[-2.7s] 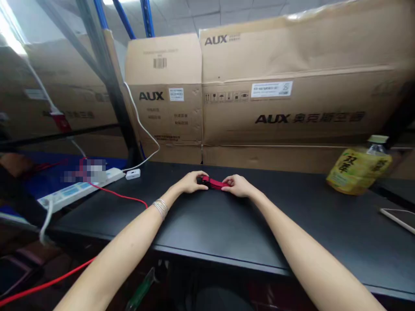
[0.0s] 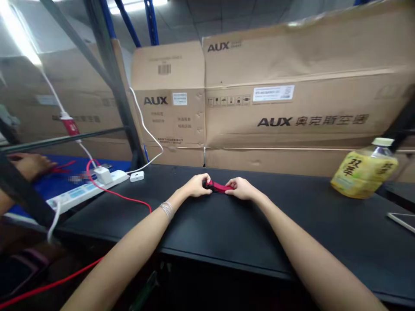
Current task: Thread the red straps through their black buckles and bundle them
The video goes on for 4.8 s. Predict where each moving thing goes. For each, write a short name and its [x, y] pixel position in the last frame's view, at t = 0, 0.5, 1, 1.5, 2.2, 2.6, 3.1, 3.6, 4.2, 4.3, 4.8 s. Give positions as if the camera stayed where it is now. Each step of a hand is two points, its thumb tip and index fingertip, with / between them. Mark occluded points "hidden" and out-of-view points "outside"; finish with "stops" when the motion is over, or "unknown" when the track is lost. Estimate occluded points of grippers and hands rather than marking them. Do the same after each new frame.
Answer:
right hand: [226, 192]/[225, 189] [223, 189]/[225, 180] [227, 175]/[239, 166] [226, 177]/[237, 167] [225, 177]/[236, 168] [230, 173]/[240, 169] [230, 173]/[239, 170] [230, 173]/[239, 170] [231, 173]/[240, 170] [228, 177]/[234, 172] [224, 187]/[224, 187]

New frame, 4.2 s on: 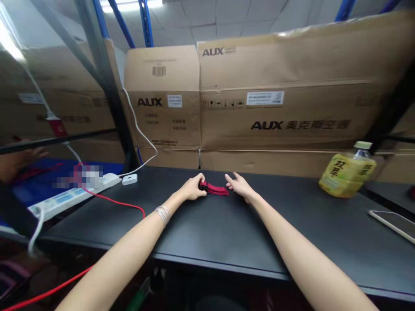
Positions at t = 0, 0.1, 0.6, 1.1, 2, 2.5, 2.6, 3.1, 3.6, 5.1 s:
right hand: [226, 175]/[235, 172] [223, 179]/[229, 175] [219, 189]/[220, 189] [221, 195]/[220, 190] stops

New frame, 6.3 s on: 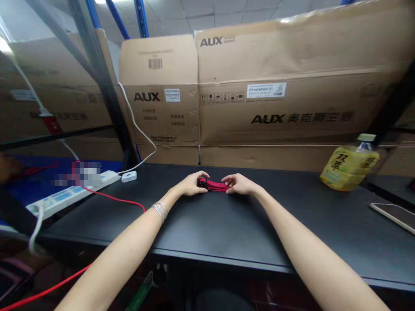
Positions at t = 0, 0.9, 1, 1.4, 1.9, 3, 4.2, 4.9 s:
right hand: [227, 193]/[221, 182] [225, 190]/[221, 178] [226, 190]/[221, 178] [225, 189]/[222, 175] [226, 189]/[226, 184] [225, 194]/[221, 187] [227, 193]/[223, 187] [218, 192]/[216, 186]

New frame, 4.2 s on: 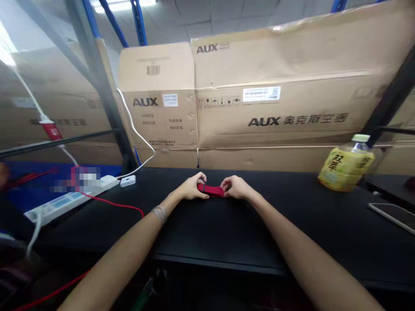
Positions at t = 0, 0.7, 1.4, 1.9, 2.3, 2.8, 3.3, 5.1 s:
smartphone: [395, 217] [395, 217] [395, 217] [395, 217] [395, 217] [395, 217] [395, 217] outside
left hand: [207, 199]/[206, 183] [208, 198]/[207, 188] [207, 199]/[207, 188] [208, 199]/[205, 191] [208, 200]/[202, 193] [209, 199]/[203, 193] [210, 195]/[203, 192] [211, 195]/[207, 192]
right hand: [225, 196]/[221, 190] [216, 195]/[215, 189] [215, 199]/[214, 192] [217, 198]/[217, 194] [217, 198]/[216, 193] [214, 198]/[215, 192] [219, 179]/[224, 191] outside

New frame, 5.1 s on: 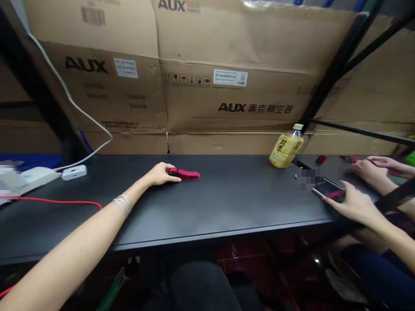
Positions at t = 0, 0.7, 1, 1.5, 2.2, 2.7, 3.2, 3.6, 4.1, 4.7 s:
smartphone: [329, 189] [329, 188] [329, 187] [329, 188] [331, 190] [324, 187] [317, 183] [311, 180] [339, 193] [339, 193]

